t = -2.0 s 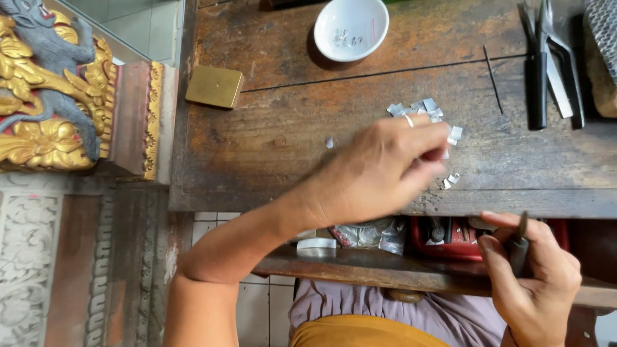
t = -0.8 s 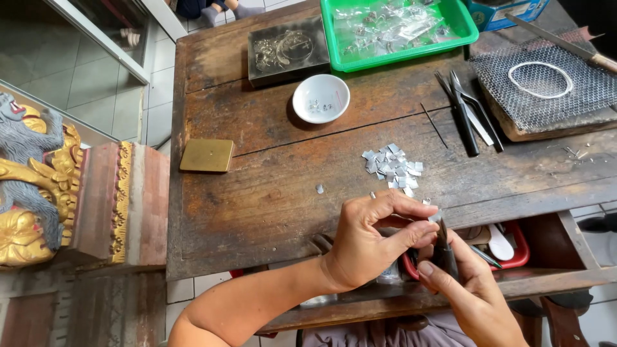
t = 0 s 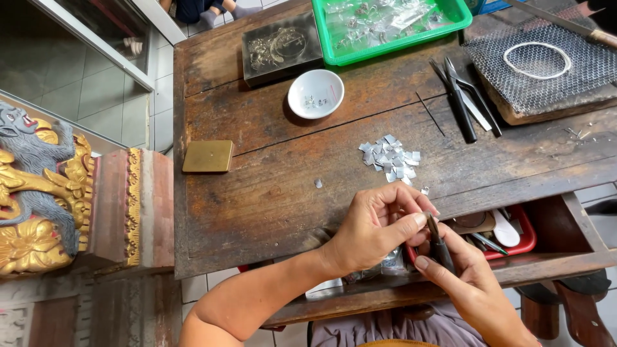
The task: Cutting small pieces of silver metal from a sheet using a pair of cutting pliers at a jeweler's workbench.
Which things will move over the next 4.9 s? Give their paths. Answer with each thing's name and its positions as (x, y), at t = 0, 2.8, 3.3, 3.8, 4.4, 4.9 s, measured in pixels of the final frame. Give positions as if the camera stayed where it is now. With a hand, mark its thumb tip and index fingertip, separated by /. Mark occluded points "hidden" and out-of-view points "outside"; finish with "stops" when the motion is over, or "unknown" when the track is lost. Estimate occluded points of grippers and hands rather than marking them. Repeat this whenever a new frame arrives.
black-handled cutting pliers: (439, 250) (456, 239) (438, 241) (430, 240) (421, 245) (420, 248)
small silver sheet piece: (426, 216) hidden hidden (408, 196) (407, 209) (413, 216)
right hand: (420, 264)/(410, 231) (439, 254)/(437, 239) (421, 259)/(412, 236) (414, 257)/(404, 223) (405, 263)/(391, 224) (407, 265)/(394, 228)

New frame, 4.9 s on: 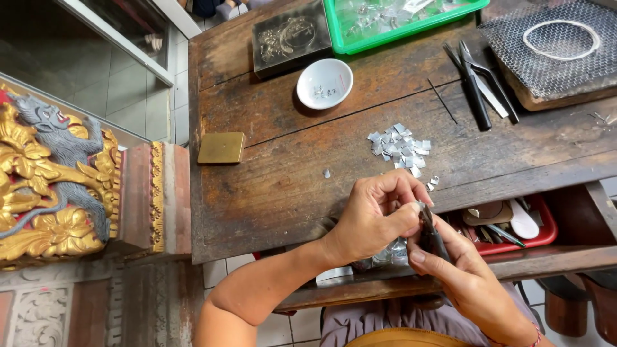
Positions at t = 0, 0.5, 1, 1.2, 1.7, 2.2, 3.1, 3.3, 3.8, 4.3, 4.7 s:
small silver sheet piece: (420, 205) (422, 208) (423, 210) (423, 210) (424, 207) (418, 208) (423, 200) (418, 201) (419, 204) (393, 182) (404, 201)
left hand: (417, 216)/(408, 219) (417, 214)/(411, 219) (418, 219)/(410, 222) (417, 218)/(411, 222) (420, 215)/(416, 214) (415, 217)/(403, 218) (418, 211)/(416, 206) (415, 208)/(408, 209) (417, 214)/(407, 215) (393, 186)/(386, 188) (399, 203)/(396, 209)
right hand: (417, 256)/(405, 219) (417, 258)/(401, 230) (418, 259)/(404, 237) (418, 260)/(407, 246) (419, 257)/(410, 243) (419, 260)/(402, 235) (419, 250)/(408, 215) (416, 253)/(403, 226) (418, 254)/(404, 219) (422, 253)/(410, 235) (417, 253)/(405, 237)

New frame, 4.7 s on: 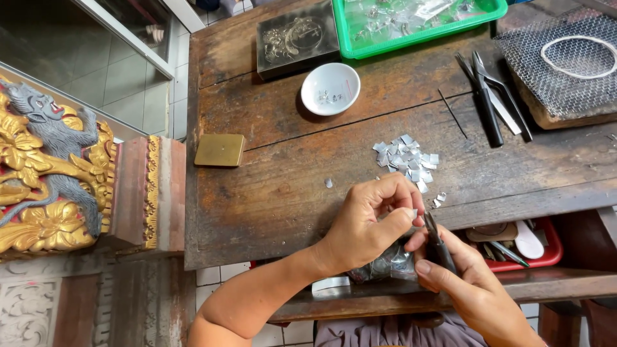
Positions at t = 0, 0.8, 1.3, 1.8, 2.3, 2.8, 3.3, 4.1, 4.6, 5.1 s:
small silver sheet piece: (413, 214) (423, 221) (425, 221) (431, 218) (430, 221) (429, 220) stops
left hand: (407, 216)/(404, 221) (419, 227)/(416, 227) (420, 229)/(419, 227) (425, 224)/(423, 222) (426, 232)/(420, 229) (422, 229)/(419, 227) (424, 232)/(415, 231) (422, 226)/(417, 226) (422, 227)/(416, 227) (421, 229)/(411, 230)
right hand: (421, 266)/(409, 248) (417, 271)/(402, 237) (419, 269)/(406, 253) (423, 268)/(410, 250) (422, 267)/(410, 228) (421, 268)/(407, 234) (422, 272)/(409, 248) (421, 267)/(408, 249) (421, 267)/(409, 249) (423, 271)/(411, 257)

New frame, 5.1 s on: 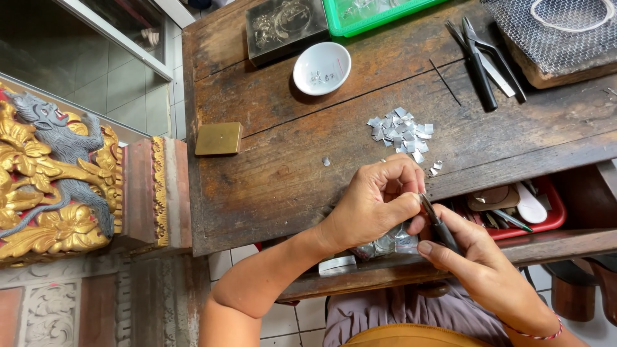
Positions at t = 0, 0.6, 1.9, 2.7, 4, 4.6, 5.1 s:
small silver sheet piece: (420, 197) (419, 199) (427, 195) (425, 188) (414, 186) (416, 187) (419, 189)
left hand: (417, 204)/(406, 205) (415, 208)/(406, 206) (425, 205)/(417, 204) (423, 198)/(415, 196) (413, 193)/(404, 193) stops
right hand: (423, 248)/(411, 235) (424, 250)/(412, 239) (425, 242)/(410, 221) (423, 239)/(411, 223) (419, 237)/(404, 217) (418, 238)/(407, 225) (422, 238)/(408, 222)

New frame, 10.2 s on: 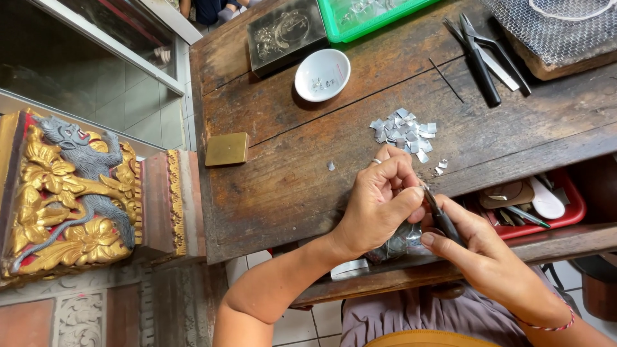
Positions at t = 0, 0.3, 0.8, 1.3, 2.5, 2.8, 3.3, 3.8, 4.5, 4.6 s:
right hand: (427, 240)/(411, 217) (427, 239)/(412, 221) (430, 244)/(416, 231) (426, 238)/(417, 224) (429, 242)/(416, 230) (429, 245)/(416, 230) (428, 238)/(416, 221) (431, 242)/(415, 218) (429, 243)/(413, 224) (428, 241)/(413, 225)

